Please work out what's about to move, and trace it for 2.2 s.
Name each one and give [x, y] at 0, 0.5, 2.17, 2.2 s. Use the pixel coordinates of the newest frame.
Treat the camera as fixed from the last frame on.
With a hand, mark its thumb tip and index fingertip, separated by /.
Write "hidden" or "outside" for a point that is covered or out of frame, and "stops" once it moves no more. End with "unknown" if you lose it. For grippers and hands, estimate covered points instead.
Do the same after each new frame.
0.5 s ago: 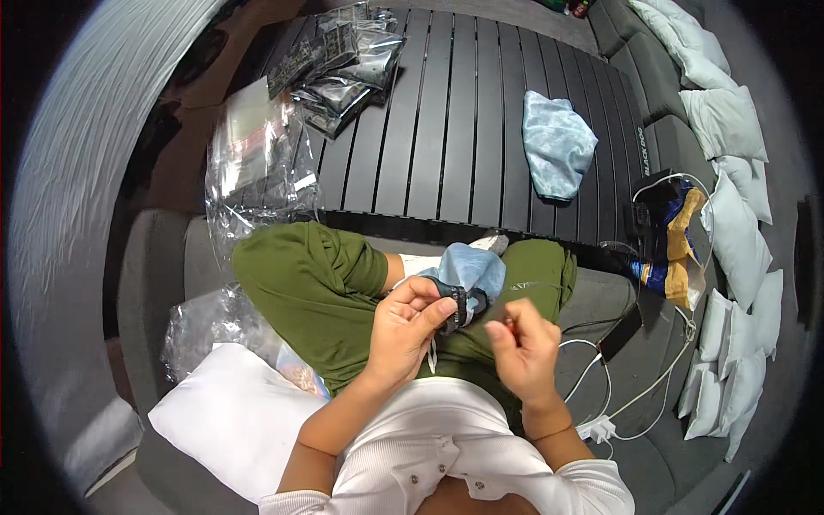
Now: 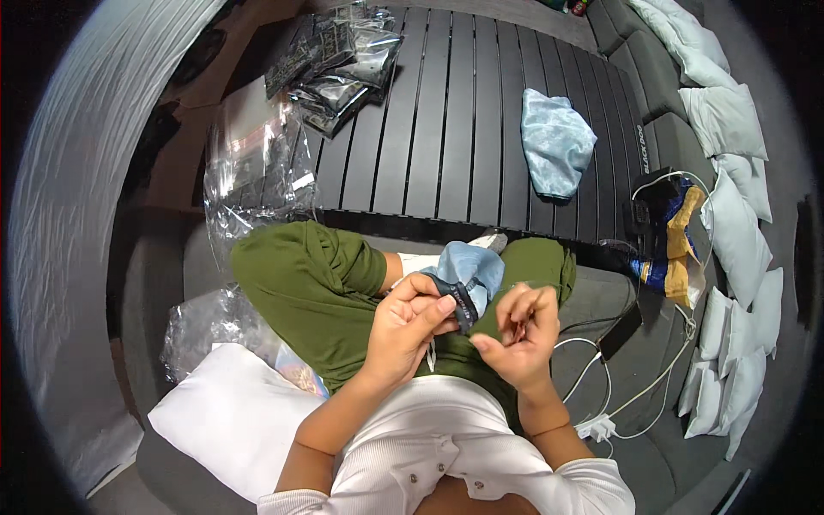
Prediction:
blue tie-dye underwear with dark waistband: [463, 279] [467, 277] [533, 360] [525, 364]
red thread snips: hidden [539, 307] [611, 205] [611, 205]
left hand: [445, 302]/[437, 290] [453, 313]/[445, 272] [418, 405]/[424, 395] [414, 396]/[418, 384]
right hand: [474, 331]/[514, 313] [501, 308]/[530, 307] [674, 384]/[647, 361] [649, 374]/[631, 351]

